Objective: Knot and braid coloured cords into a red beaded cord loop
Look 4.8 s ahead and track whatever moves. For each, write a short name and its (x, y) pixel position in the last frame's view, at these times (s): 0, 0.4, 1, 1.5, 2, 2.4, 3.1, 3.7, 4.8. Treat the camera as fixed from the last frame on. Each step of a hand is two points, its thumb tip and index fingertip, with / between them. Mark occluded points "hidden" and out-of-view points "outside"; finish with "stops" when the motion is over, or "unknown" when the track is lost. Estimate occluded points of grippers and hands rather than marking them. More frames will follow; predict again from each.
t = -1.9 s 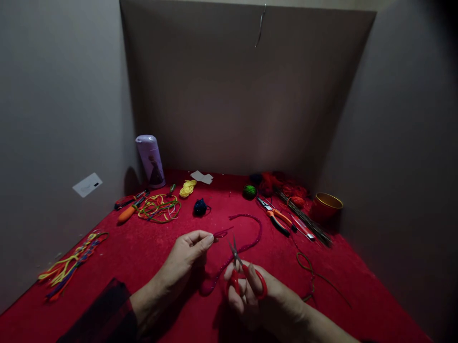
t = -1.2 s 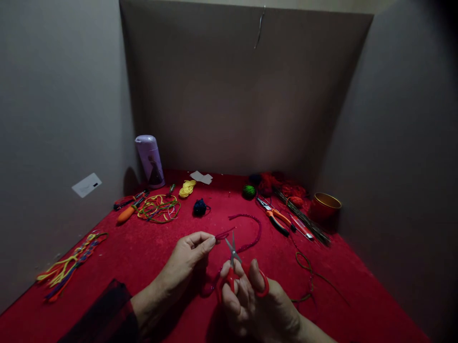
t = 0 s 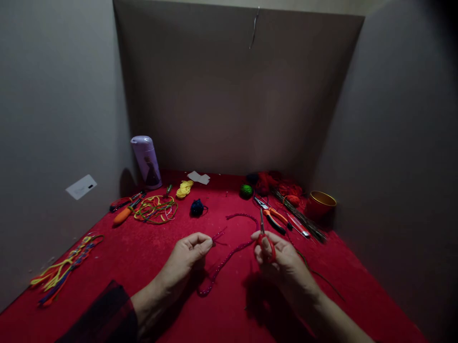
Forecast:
red-handled scissors: (263, 238) (283, 242) hidden hidden (284, 246) stops
red beaded cord: (223, 263) (225, 263) (222, 264) (220, 269) (214, 279) (208, 288) stops
left hand: (213, 242)/(210, 248) (214, 242)/(212, 248) (213, 241)/(211, 250) (219, 246)/(216, 255) (222, 247)/(220, 237) (216, 222)/(213, 225) (210, 223)/(212, 216) (207, 227)/(207, 236) (209, 228)/(208, 238)
right hand: (261, 236)/(254, 236) (296, 251)/(289, 254) (245, 221)/(242, 221) (237, 213)/(236, 215) (224, 216)/(226, 220) (212, 229)/(214, 233) (212, 231)/(216, 239) (210, 232)/(212, 236) (212, 230)/(215, 234)

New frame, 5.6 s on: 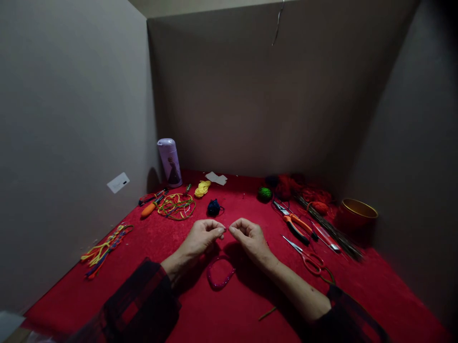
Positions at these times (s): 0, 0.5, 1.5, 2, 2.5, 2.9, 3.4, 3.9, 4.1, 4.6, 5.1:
multicoloured braided cord: (107, 252) (107, 252) (107, 252) (107, 252) (107, 252) (107, 252) (107, 252) (107, 252) (107, 252) (118, 237) (135, 250)
left hand: (229, 228)/(224, 233) (227, 226)/(222, 233) (226, 225)/(221, 235) (228, 228)/(221, 233) (226, 227)/(221, 233) (225, 226)/(220, 234) (225, 229)/(220, 233) (221, 231)/(219, 237) (175, 223)/(177, 223) (117, 245)/(117, 243) (143, 246)/(145, 235)

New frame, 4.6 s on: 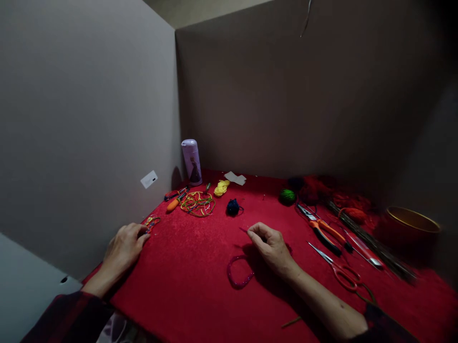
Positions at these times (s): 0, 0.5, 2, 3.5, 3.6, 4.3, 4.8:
multicoloured braided cord: (149, 226) (165, 239) (208, 232) (126, 225) (130, 232) (133, 241) (144, 228)
left hand: (148, 233)/(148, 232) (171, 236)/(171, 227) (209, 240)/(206, 225) (131, 231)/(133, 218) (135, 235)/(137, 224) (135, 232)/(134, 235) (146, 235)/(144, 234)

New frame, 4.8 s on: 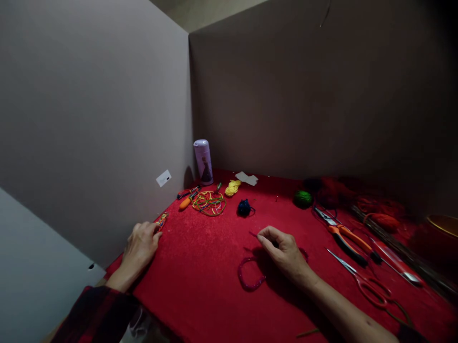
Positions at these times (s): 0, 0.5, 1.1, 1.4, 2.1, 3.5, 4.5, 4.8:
multicoloured braided cord: (159, 224) (165, 219) (164, 222) (163, 223) (166, 216) hidden (161, 225) (161, 225)
left hand: (161, 230)/(159, 230) (163, 221)/(169, 220) (161, 224)/(174, 218) (164, 204)/(169, 199) (168, 219)/(162, 224) (176, 223)/(173, 208) (268, 209)/(263, 223) (270, 211)/(262, 223)
right hand: (260, 237)/(260, 243) (260, 236)/(260, 244) (261, 236)/(261, 244) (260, 235)/(261, 244) (260, 235)/(260, 242) (260, 236)/(261, 244) (271, 222)/(269, 228) (274, 220)/(267, 225)

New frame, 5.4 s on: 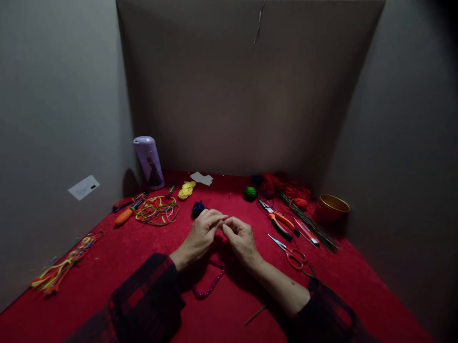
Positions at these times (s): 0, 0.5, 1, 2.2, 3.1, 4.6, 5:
left hand: (223, 220)/(230, 220) (220, 217)/(217, 229) (224, 224)/(219, 229) (220, 220)/(218, 221) (225, 224)/(224, 228) (220, 221)/(221, 217) (221, 219)/(217, 226)

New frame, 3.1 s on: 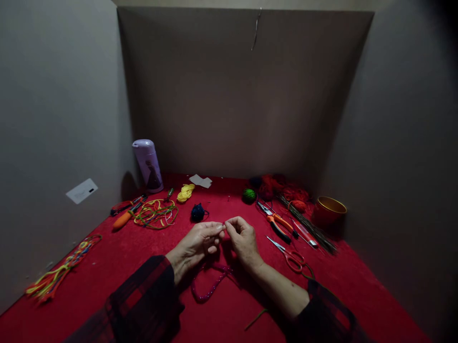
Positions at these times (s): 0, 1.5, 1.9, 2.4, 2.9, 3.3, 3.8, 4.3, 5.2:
left hand: (224, 228)/(223, 231) (219, 224)/(220, 220) (221, 223)/(216, 229) (222, 229)/(213, 235) (217, 224)/(218, 230) (216, 219)/(213, 229) (215, 215)/(207, 235) (219, 226)/(224, 231) (217, 221)/(218, 221)
right hand: (227, 223)/(226, 228) (221, 229)/(222, 236) (224, 226)/(224, 232) (224, 227)/(224, 231) (225, 205)/(214, 224) (220, 221)/(224, 232) (216, 227)/(218, 230) (223, 227)/(222, 232) (224, 222)/(225, 226)

